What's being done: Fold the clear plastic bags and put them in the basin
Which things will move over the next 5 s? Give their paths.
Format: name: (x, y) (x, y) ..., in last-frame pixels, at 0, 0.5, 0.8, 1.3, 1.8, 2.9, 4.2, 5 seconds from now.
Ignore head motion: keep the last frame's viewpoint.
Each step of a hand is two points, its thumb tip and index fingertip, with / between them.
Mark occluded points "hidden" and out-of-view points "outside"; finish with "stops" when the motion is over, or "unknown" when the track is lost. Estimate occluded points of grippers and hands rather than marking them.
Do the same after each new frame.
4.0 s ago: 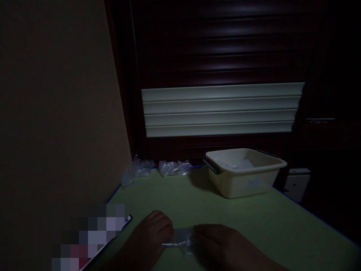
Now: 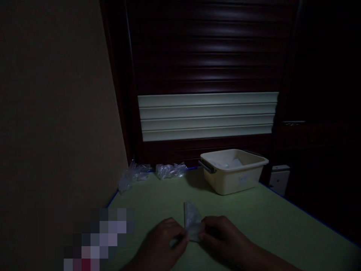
clear plastic bag: (192, 224) (192, 225) (189, 225) (185, 223) (184, 221) (188, 222) (187, 242) (184, 243)
left hand: (182, 238)/(188, 243) (183, 237)/(185, 236) (181, 238)/(184, 239) (178, 233)/(187, 234) (178, 236)/(187, 239) (179, 241)/(190, 236) (178, 229)/(184, 219) (174, 228)/(172, 236)
right hand: (201, 236)/(202, 244) (198, 234)/(198, 221) (199, 227)/(203, 226) (202, 237)/(190, 234) (203, 238)/(186, 224) (201, 230)/(196, 240) (197, 234)/(196, 234) (198, 256)/(189, 255)

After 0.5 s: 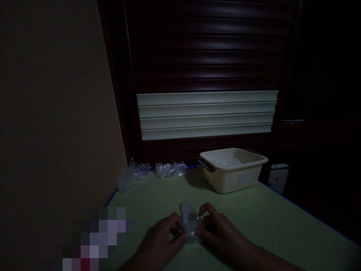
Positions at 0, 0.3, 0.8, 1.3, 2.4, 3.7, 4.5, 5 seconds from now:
clear plastic bag: (191, 224) (188, 224) (184, 222) (183, 220) (187, 221) (186, 241) (183, 241) (183, 236)
left hand: (182, 236)/(184, 235) (180, 237)/(183, 237) (177, 232)/(186, 232) (177, 235)/(186, 238) (178, 239)/(189, 235) (178, 228)/(183, 217) (173, 227)/(171, 235) (178, 231)/(176, 229)
right hand: (197, 232)/(197, 220) (198, 226)/(203, 225) (201, 235)/(189, 232) (202, 236)/(185, 222) (200, 229)/(195, 238) (196, 232)/(195, 232) (197, 254)/(188, 254) (197, 256)/(190, 253)

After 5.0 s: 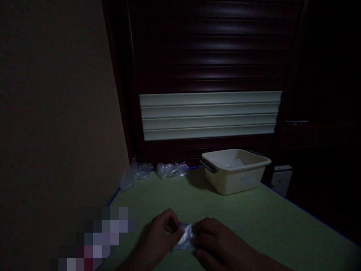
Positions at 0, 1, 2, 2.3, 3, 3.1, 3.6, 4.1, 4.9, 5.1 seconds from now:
clear plastic bag: (184, 236) (195, 255) (188, 229) (192, 237) (193, 234) (195, 231) (217, 200) (252, 152) (223, 163) (220, 162)
left hand: (180, 231)/(177, 229) (189, 246)/(186, 245) (187, 220)/(182, 227) (190, 229)/(186, 234) (185, 234)/(185, 233) (184, 232)/(185, 234) (192, 211)/(198, 218) (220, 175)/(226, 170) (218, 183)/(225, 171) (218, 185)/(226, 172)
right hand: (199, 256)/(192, 253) (197, 243)/(202, 249) (195, 237)/(202, 241) (198, 234)/(194, 225) (198, 226)/(202, 230) (198, 221)/(202, 226) (226, 194)/(220, 197) (258, 145)/(261, 148) (224, 160)/(223, 158) (222, 158)/(222, 156)

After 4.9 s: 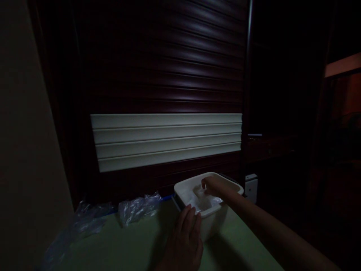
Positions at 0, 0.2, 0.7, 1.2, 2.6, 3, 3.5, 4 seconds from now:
clear plastic bag: (61, 244) (61, 244) (61, 244) (65, 241) outside outside outside outside
left hand: (194, 234)/(201, 216) (195, 236)/(202, 216) (145, 230)/(150, 215) (73, 252)/(70, 245) outside outside outside outside
right hand: (201, 188)/(200, 184) (198, 187)/(198, 184) (163, 204)/(161, 205) (149, 244)/(150, 247) outside (167, 256)/(168, 262) (164, 259)/outside (173, 248)/(173, 255)

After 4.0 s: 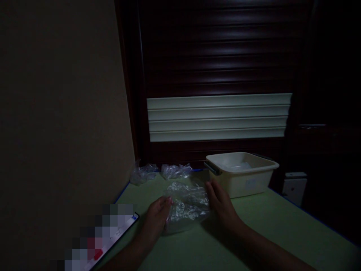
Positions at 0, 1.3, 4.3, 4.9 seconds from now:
clear plastic bag: (187, 206) (193, 214) (192, 224) (193, 229)
left hand: (174, 195)/(172, 204) (178, 201)/(176, 196) (163, 194)/(161, 192) (184, 233)/(182, 211)
right hand: (207, 184)/(206, 191) (194, 196)/(194, 204) (206, 195)/(207, 198) (196, 217)/(195, 200)

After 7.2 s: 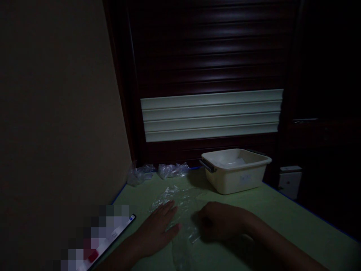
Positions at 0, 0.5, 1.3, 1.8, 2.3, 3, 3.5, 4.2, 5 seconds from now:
clear plastic bag: (183, 218) (182, 218) (182, 217) (182, 217) (181, 217) (178, 211) (185, 221) (187, 222) (189, 219)
right hand: (208, 236)/(208, 238) (206, 233)/(198, 227) (197, 217)/(188, 215) (198, 218)/(189, 214) (203, 246)/(189, 227) (188, 208)/(182, 205) (187, 202)/(183, 202) (199, 196)/(194, 190) (195, 200)/(198, 189)

